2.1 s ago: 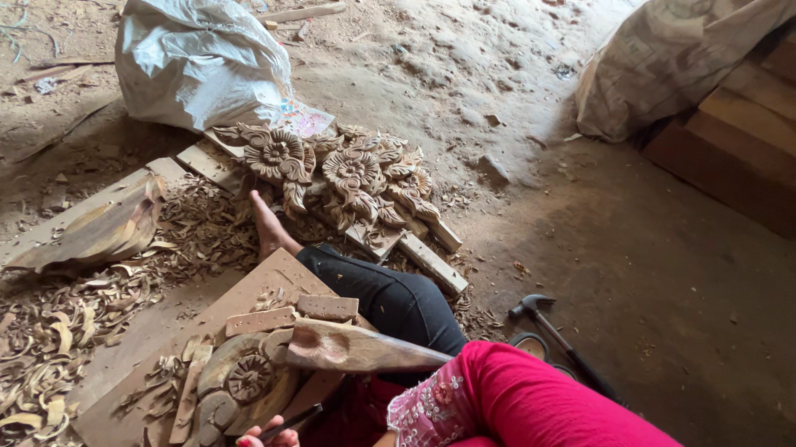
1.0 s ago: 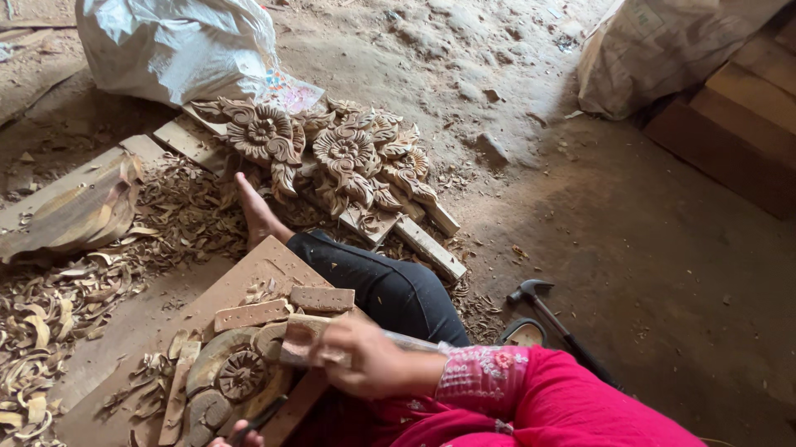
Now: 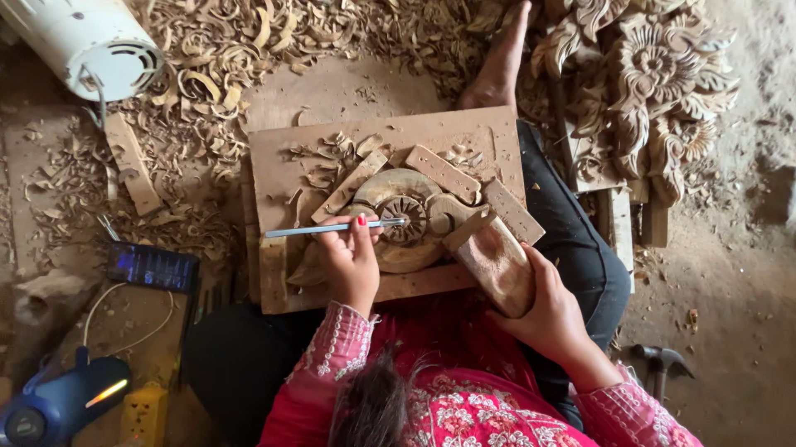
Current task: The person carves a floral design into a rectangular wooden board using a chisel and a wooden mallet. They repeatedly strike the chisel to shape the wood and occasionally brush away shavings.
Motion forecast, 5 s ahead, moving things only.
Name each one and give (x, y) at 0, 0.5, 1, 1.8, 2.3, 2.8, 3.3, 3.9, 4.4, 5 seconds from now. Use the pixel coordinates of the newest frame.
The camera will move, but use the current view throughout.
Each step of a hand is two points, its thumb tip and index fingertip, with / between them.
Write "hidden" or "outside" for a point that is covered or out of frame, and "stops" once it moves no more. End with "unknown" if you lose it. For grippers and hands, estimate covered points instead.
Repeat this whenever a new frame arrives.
wooden mallet: (498, 264) (499, 269) (452, 203) (514, 164) (547, 112) (485, 94) (499, 131) (486, 274) stops
thin metal chisel: (333, 227) (338, 235) (345, 216) (358, 183) (384, 149) (401, 150) (405, 176) (386, 279) (397, 278) (386, 291)
left hand: (361, 221)/(353, 220) (369, 228)/(359, 226) (404, 225)/(388, 212) (381, 191)/(377, 189) (396, 169)/(393, 169) (405, 182)/(403, 172) (411, 194)/(401, 188) (402, 252)/(392, 251) (408, 257)/(404, 255) (407, 270)/(401, 269)
right hand: (490, 314)/(528, 242) (501, 320)/(530, 247) (486, 242)/(506, 193) (528, 233)/(601, 133) (520, 177)/(630, 72) (488, 115)/(519, 34) (502, 161)/(527, 77) (498, 324)/(516, 250) stops

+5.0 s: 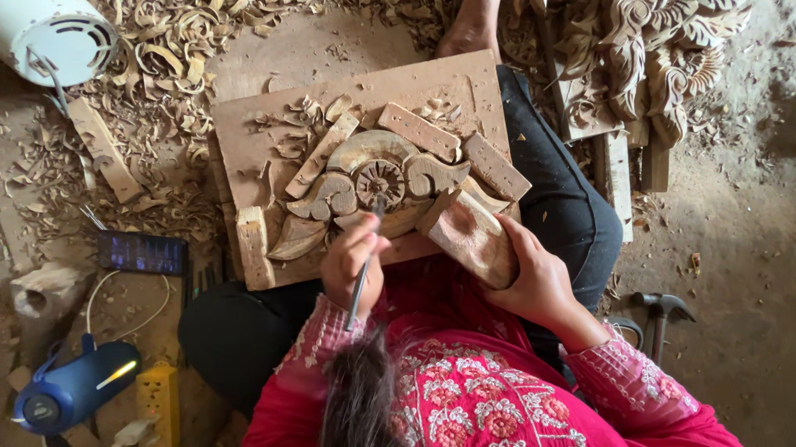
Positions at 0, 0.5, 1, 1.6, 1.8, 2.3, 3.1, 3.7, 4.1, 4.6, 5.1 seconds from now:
wooden mallet: (473, 238) (472, 239) (471, 252) (396, 321) (395, 307) (396, 268) (365, 268) stops
thin metal chisel: (364, 263) (376, 253) (377, 247) (373, 234) (370, 222) (206, 276) (263, 280) (254, 266) (265, 283) (261, 272) (262, 270)
left hand: (386, 240)/(378, 240) (388, 228)/(381, 227) (384, 223)/(380, 221) (382, 210)/(379, 210) (374, 196)/(370, 195) (231, 264)/(254, 257) (266, 276)/(279, 284) (266, 259)/(272, 265) (271, 272)/(282, 279) (273, 268)/(274, 266) (274, 267)/(272, 262)
right hand: (485, 291)/(499, 214) (485, 291)/(498, 213) (485, 301)/(495, 232) (424, 354)/(348, 378) (427, 367)/(360, 358) (420, 311)/(392, 236) (408, 143)/(440, 104) (429, 146)/(460, 117) (438, 146)/(469, 108) (451, 158)/(459, 128) (455, 171)/(461, 152)

